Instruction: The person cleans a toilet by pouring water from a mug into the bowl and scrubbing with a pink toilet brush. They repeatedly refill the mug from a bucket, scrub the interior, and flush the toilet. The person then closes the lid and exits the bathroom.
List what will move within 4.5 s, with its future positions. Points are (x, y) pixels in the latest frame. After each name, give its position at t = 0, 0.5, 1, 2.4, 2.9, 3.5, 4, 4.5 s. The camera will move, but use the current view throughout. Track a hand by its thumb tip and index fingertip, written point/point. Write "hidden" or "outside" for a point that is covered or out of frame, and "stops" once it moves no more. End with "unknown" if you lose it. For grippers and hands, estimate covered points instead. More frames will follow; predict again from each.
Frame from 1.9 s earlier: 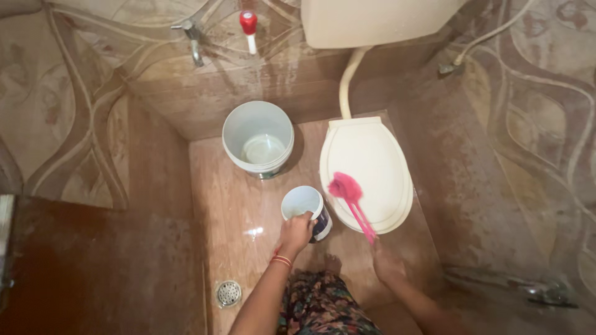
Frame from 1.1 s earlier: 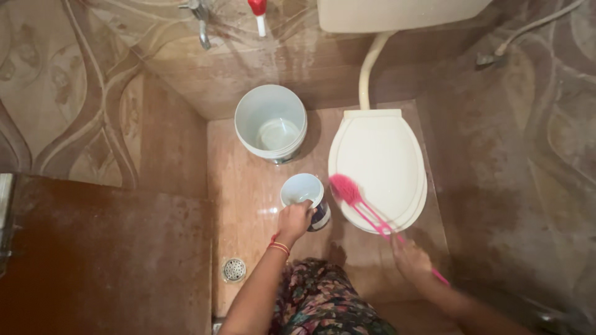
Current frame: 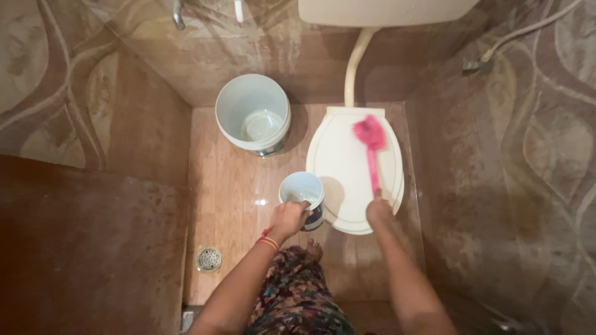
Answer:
pink toilet brush: (372, 158) (339, 172) (386, 212) (326, 205) (365, 173) (362, 154) (352, 216) (381, 217)
small white mug with dark label: (303, 198) (303, 203) (296, 208) (269, 221) (295, 212) (300, 207) (299, 220) (345, 252)
left hand: (311, 213)/(307, 208) (312, 218)/(310, 213) (307, 224)/(305, 218) (280, 236)/(279, 231) (303, 227)/(303, 221) (307, 221)/(308, 214) (306, 230)/(308, 222) (360, 230)/(359, 223)
right hand: (377, 197)/(379, 198) (358, 208)/(361, 217) (378, 256)/(379, 248) (343, 253)/(347, 242) (369, 224)/(376, 209) (372, 197)/(376, 186) (359, 273)/(364, 261) (375, 274)/(382, 254)

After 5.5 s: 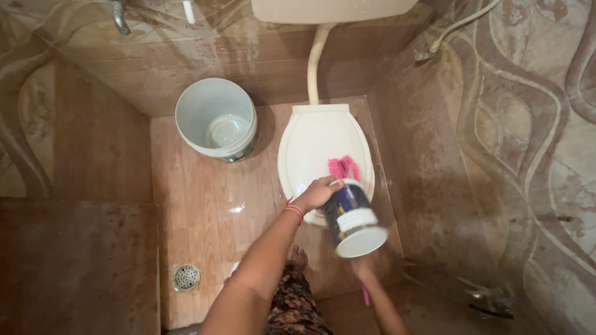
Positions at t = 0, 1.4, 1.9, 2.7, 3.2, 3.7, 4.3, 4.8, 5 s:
pink toilet brush: (346, 171) (337, 188) (327, 186) (362, 167) (376, 149) (370, 124) (363, 102) stops
small white mug with dark label: (352, 218) (238, 209) (199, 210) (258, 172) (323, 133) (329, 131) (331, 132) (301, 139) (277, 136)
left hand: (341, 182)/(339, 181) (248, 219)/(258, 210) (229, 225)/(223, 207) (271, 199)/(275, 185) (322, 158)/(336, 146) (334, 148)/(332, 146) (333, 148)/(334, 145) (303, 158)/(306, 155) (277, 160)/(281, 156)
right hand: (351, 246)/(357, 233) (334, 241)/(334, 230) (326, 237)/(328, 222) (364, 211)/(366, 202) (395, 167)/(395, 166) (385, 115)/(391, 111) (381, 104)/(388, 100) (320, 164)/(328, 144) (288, 165)/(287, 144)

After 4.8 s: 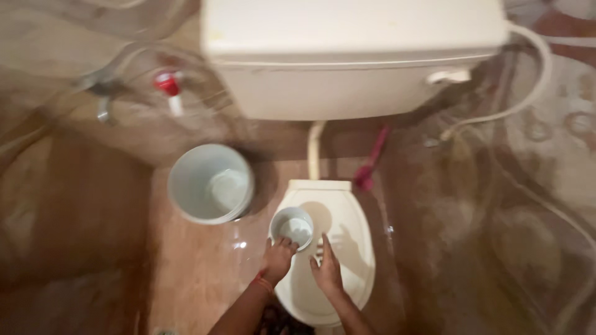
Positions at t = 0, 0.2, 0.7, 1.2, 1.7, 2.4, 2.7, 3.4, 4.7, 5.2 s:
small white mug with dark label: (292, 229) (263, 229) (218, 209) (233, 192) (226, 190) (215, 185) (221, 204) (326, 334) outside outside
large white bucket: (211, 183) (211, 183) (211, 183) (220, 182) (246, 213) (207, 182) stops
left hand: (291, 252)/(296, 247) (261, 255)/(267, 248) (192, 247)/(183, 231) (213, 225)/(202, 221) (233, 275)/(229, 271) (208, 224)/(197, 223) (201, 238)/(194, 235) (324, 265)/(335, 248) outside outside
right hand: (309, 262)/(319, 239) (271, 266)/(272, 242) (219, 224)/(227, 210) (235, 192)/(240, 189) (240, 218)/(244, 219) (221, 195)/(226, 189) (227, 219)/(232, 210) outside (367, 266)/(357, 259) (341, 287)/(339, 287)

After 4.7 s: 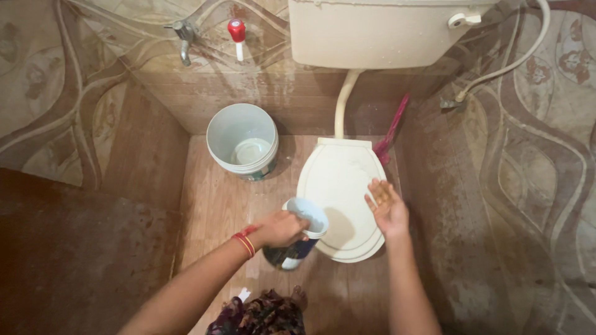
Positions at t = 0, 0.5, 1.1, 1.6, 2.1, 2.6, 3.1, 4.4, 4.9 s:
small white mug with dark label: (296, 234) (353, 248) (353, 243) (362, 291) (332, 239) (279, 233) (293, 238) (285, 244) (358, 187)
cream toilet lid: (342, 199) (342, 199) (342, 199) (342, 199) (342, 199) (344, 197) (358, 121) (357, 105) (357, 105)
left hand: (308, 239)/(304, 228) (356, 268)/(353, 258) (352, 254)/(355, 244) (349, 245)/(350, 245) (323, 261)/(318, 255) (282, 250)/(276, 248) (297, 251)/(292, 246) (296, 230)/(294, 224) (358, 207)/(356, 193)
right hand: (390, 187)/(381, 183) (364, 215)/(362, 216) (361, 264)/(361, 251) (365, 290)/(365, 283) (345, 254)/(347, 243) (362, 239)/(359, 244) (399, 139)/(398, 139) (365, 199)/(358, 196) (389, 137)/(378, 132)

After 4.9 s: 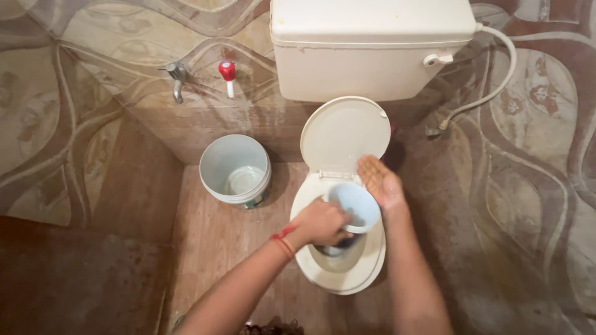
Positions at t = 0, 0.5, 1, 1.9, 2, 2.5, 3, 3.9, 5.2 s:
small white mug with dark label: (346, 217) (324, 272) (334, 292) (331, 304) (328, 293) outside (398, 280) (341, 223) (302, 219)
left hand: (347, 238)/(345, 223) (311, 275)/(318, 260) (312, 282)/(314, 269) (317, 277)/(319, 263) (312, 272)/(316, 257) (332, 289)/(335, 282) (356, 250)/(362, 244) (324, 199)/(325, 197) (310, 219)/(302, 215)
right hand: (376, 165)/(366, 160) (336, 280)/(333, 269) (334, 277)/(332, 269) (330, 287)/(331, 278) (333, 290)/(333, 283) (379, 320)/(374, 316) (426, 247)/(417, 247) (357, 184)/(356, 177) (406, 132)/(432, 116)

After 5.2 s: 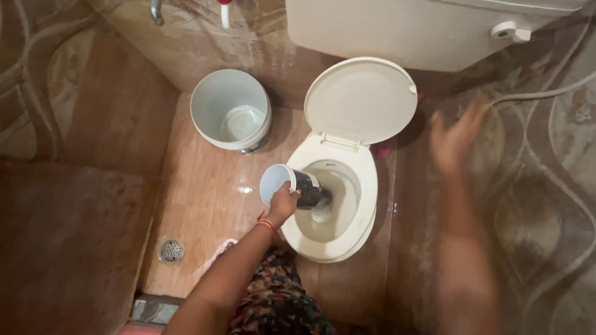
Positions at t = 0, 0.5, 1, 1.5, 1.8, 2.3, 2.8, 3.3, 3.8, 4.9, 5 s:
pink toilet brush: (386, 146) (386, 146) (386, 146) (386, 146) (386, 146) (386, 146) (386, 146) (386, 146) (386, 146) (403, 150) (414, 163)
small white mug with dark label: (291, 188) (290, 199) (280, 205) (271, 218) (280, 219) (258, 196) (263, 194) (297, 190) (345, 185) (336, 190) (338, 190)
left hand: (299, 191)/(292, 184) (298, 199)/(293, 194) (290, 218)/(286, 214) (277, 232)/(276, 224) (283, 230)/(282, 224) (258, 207)/(257, 201) (262, 201)/(260, 195) (299, 200)/(298, 194) (346, 203)/(343, 203) (335, 209)/(333, 205) (337, 207)/(335, 204)
right hand: (434, 118)/(474, 104) (354, 237)/(361, 236) (347, 250)/(350, 250) (323, 260)/(332, 257) (319, 256)/(328, 252) (302, 225)/(310, 221) (287, 222)/(292, 217) (361, 239)/(365, 237) (405, 168)/(403, 167) (413, 160)/(413, 158) (424, 176)/(425, 174)

